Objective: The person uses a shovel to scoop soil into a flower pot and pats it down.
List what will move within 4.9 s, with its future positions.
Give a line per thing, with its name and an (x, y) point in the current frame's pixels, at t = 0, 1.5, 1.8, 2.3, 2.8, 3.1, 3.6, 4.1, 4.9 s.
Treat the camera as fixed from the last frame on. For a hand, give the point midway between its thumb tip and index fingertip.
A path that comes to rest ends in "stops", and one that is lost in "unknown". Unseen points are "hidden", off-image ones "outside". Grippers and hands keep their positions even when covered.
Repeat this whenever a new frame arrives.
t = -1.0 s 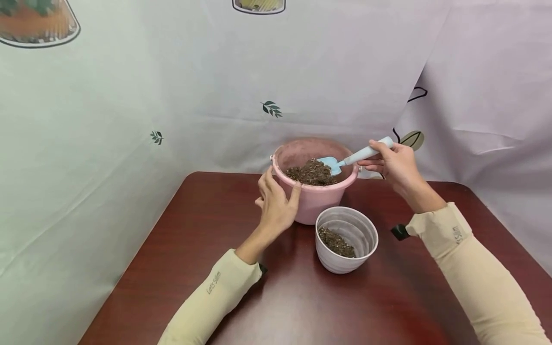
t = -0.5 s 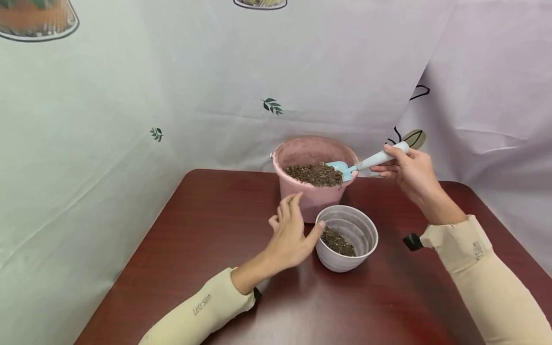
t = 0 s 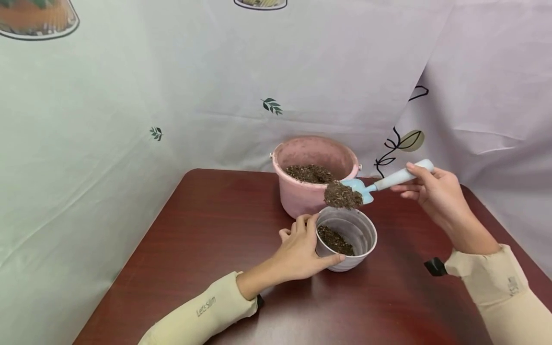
light blue garden shovel: (379, 185) (374, 203) (375, 202) (376, 200) (387, 184) (379, 159) (335, 151) (320, 152) (317, 156)
left hand: (330, 234) (325, 231) (325, 231) (315, 215) (292, 189) (275, 167) stops
right hand: (405, 168) (397, 194) (398, 193) (402, 189) (421, 171) (411, 147) (352, 136) (328, 138) (325, 143)

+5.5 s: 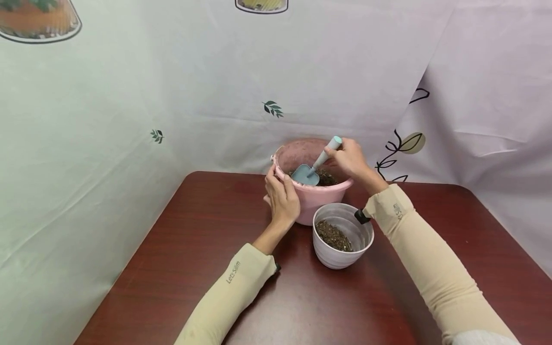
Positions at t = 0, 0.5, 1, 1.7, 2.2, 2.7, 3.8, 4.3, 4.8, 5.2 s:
light blue garden shovel: (317, 164) (318, 168) (324, 166) (338, 161) (347, 161) (363, 168) (382, 199) (380, 201) (371, 198) (369, 196)
left hand: (276, 169) (276, 169) (276, 169) (276, 170) (281, 176) (314, 209) (329, 229) stops
right hand: (325, 150) (324, 148) (338, 145) (358, 142) (368, 142) (386, 147) (407, 180) (398, 183) (388, 183) (387, 182)

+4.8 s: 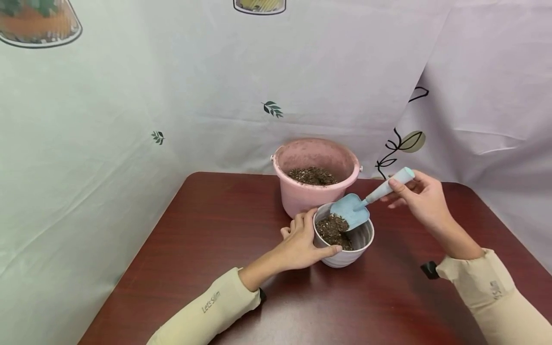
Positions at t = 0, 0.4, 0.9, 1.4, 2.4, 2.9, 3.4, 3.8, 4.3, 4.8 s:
light blue garden shovel: (370, 198) (368, 196) (369, 196) (370, 177) (325, 150) (317, 153) (315, 156) (314, 161) (314, 164) (315, 166)
left hand: (328, 229) (328, 229) (325, 226) (289, 194) (278, 170) stops
right hand: (387, 183) (386, 183) (390, 178) (399, 157) (333, 138) (323, 143) (321, 145) stops

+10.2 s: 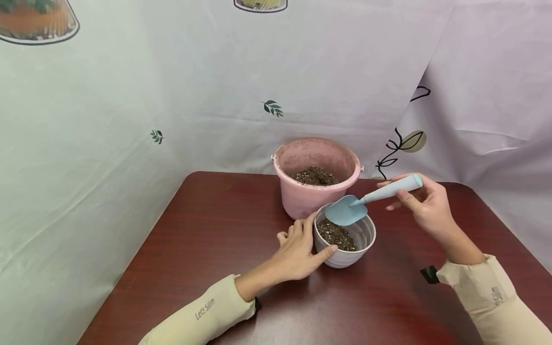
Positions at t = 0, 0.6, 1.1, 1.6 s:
light blue garden shovel: (370, 197) (369, 184) (370, 167) (354, 151)
left hand: (324, 230) (320, 224) (317, 211) (291, 162)
right hand: (392, 186) (400, 169) (403, 152) (381, 138)

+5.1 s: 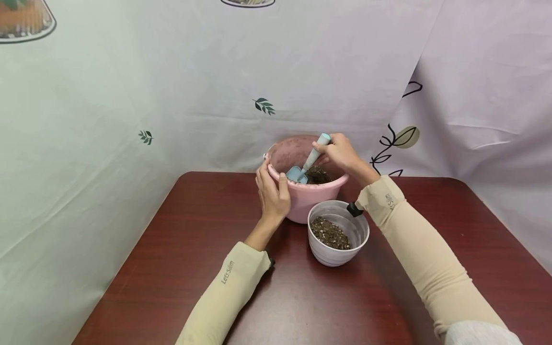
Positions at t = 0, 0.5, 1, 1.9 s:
light blue garden shovel: (307, 165) (307, 166) (313, 162) (326, 158)
right hand: (311, 146) (311, 144) (322, 138) (342, 136)

